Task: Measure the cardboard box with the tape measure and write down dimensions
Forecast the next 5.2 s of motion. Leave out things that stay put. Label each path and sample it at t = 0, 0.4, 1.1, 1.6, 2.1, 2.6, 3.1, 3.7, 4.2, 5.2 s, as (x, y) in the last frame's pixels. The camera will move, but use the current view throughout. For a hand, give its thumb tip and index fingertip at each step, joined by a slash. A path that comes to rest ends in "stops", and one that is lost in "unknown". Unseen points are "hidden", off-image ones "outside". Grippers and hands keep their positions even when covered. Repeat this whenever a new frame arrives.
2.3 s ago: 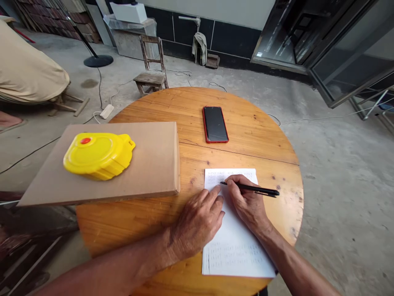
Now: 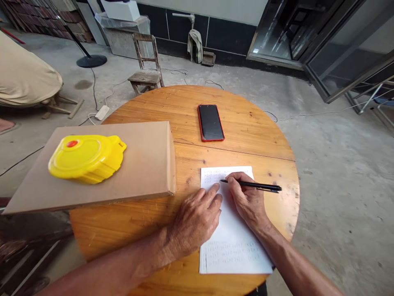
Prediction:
black pen: (251, 185) (252, 185) (250, 185) (250, 185) (255, 184) (251, 185) (264, 183) (248, 203) (239, 202) hidden
brown cardboard box: (102, 166) (102, 166) (102, 166) (102, 166) (102, 166) (102, 166) (102, 166) (102, 166) (102, 166) (131, 195)
left hand: (218, 208)/(222, 198) (218, 208)/(222, 198) (218, 208)/(222, 198) (218, 208)/(222, 197) (218, 208)/(222, 198) (218, 208)/(222, 198) (218, 208)/(222, 199) (216, 215)/(222, 204) (213, 252)/(220, 230) (35, 253)/(40, 207)
right hand: (231, 178)/(228, 184) (230, 178)/(227, 184) (230, 178)/(226, 183) (230, 179)/(227, 184) (233, 176)/(231, 183) (230, 179)/(227, 184) (240, 172)/(237, 176) (252, 198)/(238, 185) (258, 228)/(240, 210) unknown

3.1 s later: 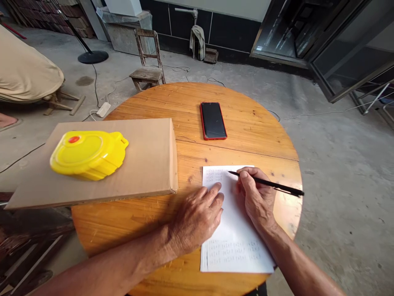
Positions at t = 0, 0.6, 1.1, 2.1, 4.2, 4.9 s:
black pen: (266, 183) (252, 206) (243, 206) hidden (243, 229) (243, 229)
yellow tape measure: (89, 154) (89, 154) (89, 154) hidden (252, 272) (278, 233)
brown cardboard box: (104, 163) (104, 163) (104, 163) (132, 192) (128, 213) (140, 210)
left hand: (219, 207)/(223, 198) (217, 214)/(223, 203) (213, 250)/(220, 229) (35, 249)/(40, 204) outside (5, 260)/(21, 201)
right hand: (242, 171)/(239, 175) (254, 197)/(240, 184) (259, 227)/(241, 209) unknown

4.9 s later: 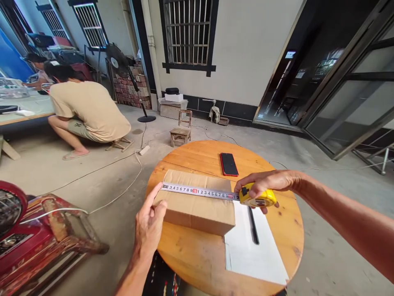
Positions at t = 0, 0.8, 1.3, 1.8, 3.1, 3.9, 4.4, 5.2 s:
yellow tape measure: (257, 196) (244, 245) (233, 289) (253, 222) (239, 204) (209, 258) (205, 266) (204, 227)
brown cardboard box: (196, 201) (195, 191) (195, 193) (195, 191) (187, 189) stops
left hand: (163, 200)/(160, 184) (172, 206)/(167, 196) (172, 206)/(168, 195) (171, 212)/(163, 199) (163, 204)/(157, 189) (163, 202)/(161, 190) (164, 201)/(161, 189) (159, 195)/(158, 188)

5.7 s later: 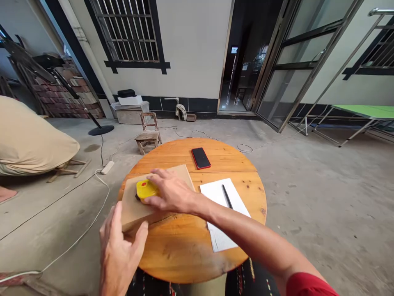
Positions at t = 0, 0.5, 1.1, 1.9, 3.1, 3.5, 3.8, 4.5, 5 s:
black pen: (227, 197) (229, 202) (266, 183) (239, 181) (234, 191) stops
left hand: (144, 219)/(122, 201) (159, 221)/(150, 205) (224, 210)/(229, 201) (223, 209)/(226, 202) stops
right hand: (151, 198)/(152, 179) (236, 202)/(229, 206) (256, 181)/(249, 182) (229, 178)/(227, 178) (223, 188)/(220, 191) stops

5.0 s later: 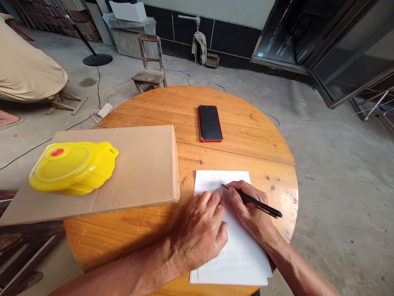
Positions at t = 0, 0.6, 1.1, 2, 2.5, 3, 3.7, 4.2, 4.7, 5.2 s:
black pen: (252, 201) (253, 201) (259, 199) (254, 198) (254, 198) (255, 198) (257, 197) (257, 197) (262, 197) (258, 197)
right hand: (231, 189)/(226, 191) (234, 189)/(228, 192) (236, 187)/(231, 189) (234, 187)/(228, 190) (234, 188)/(229, 191) (235, 188)/(230, 191) stops

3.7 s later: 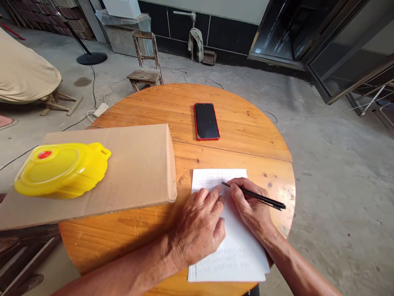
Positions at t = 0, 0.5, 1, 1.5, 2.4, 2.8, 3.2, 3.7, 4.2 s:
black pen: (254, 195) (254, 194) (259, 194) (255, 195) (255, 195) (266, 194) (238, 196) (240, 197) hidden
left hand: (219, 217)/(226, 198) (218, 217)/(226, 198) (219, 217)/(226, 197) (219, 217)/(227, 196) (219, 217)/(227, 196) (219, 217)/(227, 199) (221, 228)/(226, 207) (189, 277)/(199, 248) (162, 259)/(165, 246)
right hand: (234, 185)/(228, 187) (233, 184)/(228, 187) (237, 183)/(232, 187) (235, 185)/(230, 188) (234, 185)/(230, 188) (243, 179)/(239, 180) (242, 191)/(228, 183) (274, 224)/(256, 208) (207, 222)/(192, 205)

